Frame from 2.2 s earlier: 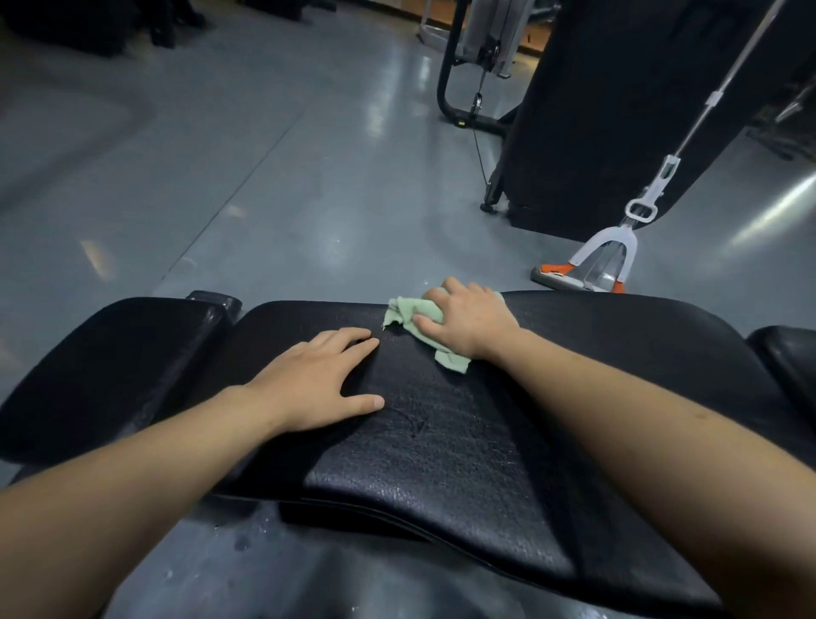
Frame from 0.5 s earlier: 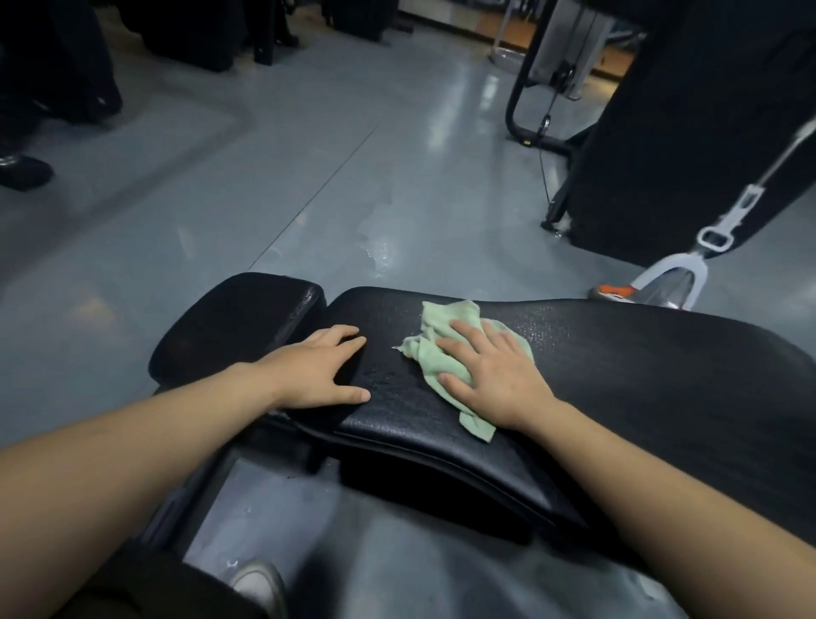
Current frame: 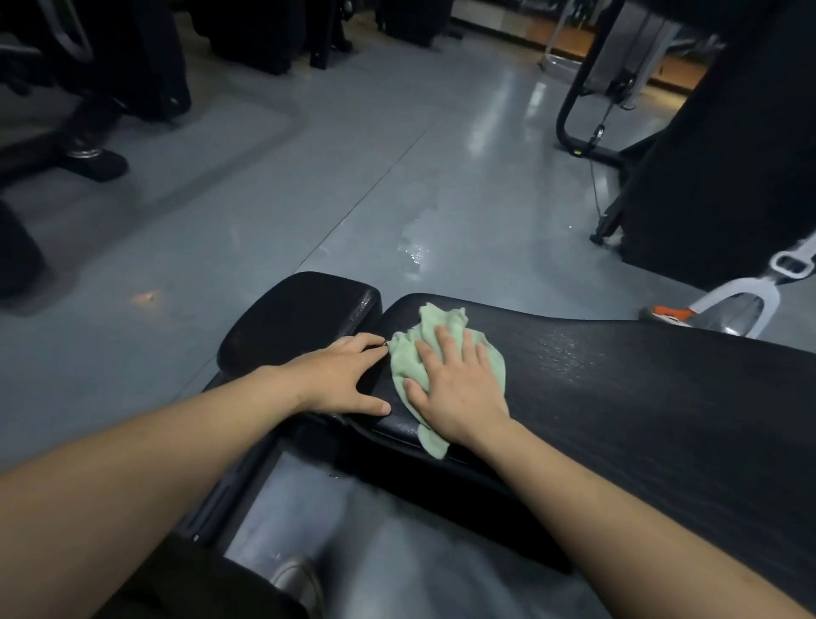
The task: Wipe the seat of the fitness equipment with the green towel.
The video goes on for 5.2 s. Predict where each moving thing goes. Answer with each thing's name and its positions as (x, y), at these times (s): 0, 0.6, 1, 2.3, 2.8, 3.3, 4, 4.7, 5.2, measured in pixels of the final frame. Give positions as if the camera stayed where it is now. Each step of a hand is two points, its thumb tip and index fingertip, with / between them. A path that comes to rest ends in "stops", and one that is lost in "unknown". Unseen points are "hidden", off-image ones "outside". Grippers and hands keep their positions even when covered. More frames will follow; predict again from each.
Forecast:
light green towel: (440, 364) (342, 318) (339, 316) (261, 344) (253, 328) (315, 289) (307, 341) (252, 348) (301, 308)
left hand: (392, 408)/(392, 340) (306, 382)/(288, 324) (275, 383)/(265, 326) (250, 384)/(232, 338) (250, 386)/(239, 336) (265, 379)/(245, 319) (252, 392)/(239, 321) (221, 387)/(214, 343) (247, 375)/(238, 321)
right hand: (407, 377)/(420, 338) (318, 316)/(324, 289) (314, 315)/(325, 284) (233, 366)/(229, 325) (228, 328)/(244, 316) (301, 279)/(328, 275) (274, 354)/(320, 323) (215, 374)/(224, 324) (276, 298)/(294, 275)

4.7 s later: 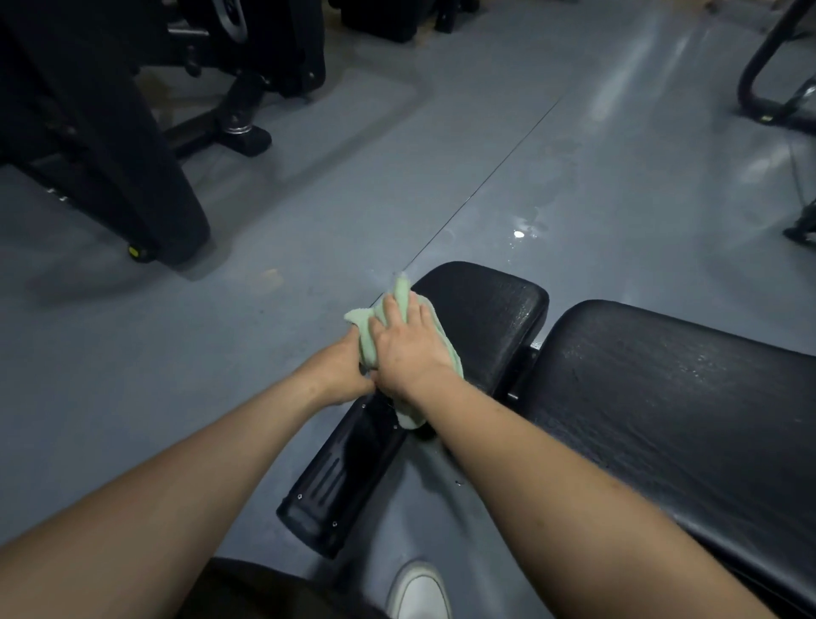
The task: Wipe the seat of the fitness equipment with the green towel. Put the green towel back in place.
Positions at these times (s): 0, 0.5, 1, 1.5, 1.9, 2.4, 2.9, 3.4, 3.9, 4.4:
light green towel: (402, 342) (452, 302) (464, 333) (458, 335) (452, 354) (459, 356) (481, 365) outside hidden hidden
left hand: (375, 383)/(366, 333) (401, 374)/(390, 312) (407, 390)/(389, 318) (404, 388)/(392, 311) (433, 390)/(427, 298) (444, 368)/(452, 315) (469, 369)/(473, 341) outside unknown
right hand: (366, 366)/(374, 313) (430, 291)/(445, 265) (449, 323)/(455, 291) (433, 327)/(445, 290) (442, 400)/(454, 302) (469, 410)/(466, 315) (493, 385)/(486, 335) outside unknown

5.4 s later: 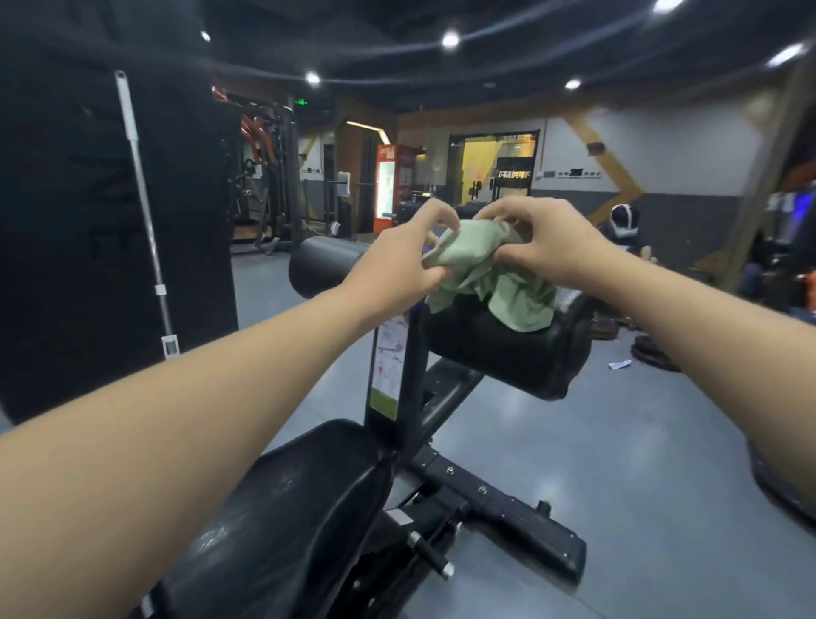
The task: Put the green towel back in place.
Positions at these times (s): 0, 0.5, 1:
light green towel: (485, 265) (490, 273) (455, 269)
left hand: (446, 269)/(458, 231) (489, 295)/(482, 264) (387, 303)/(389, 250)
right hand: (498, 256)/(477, 222) (506, 274)/(490, 256) (441, 265)/(421, 233)

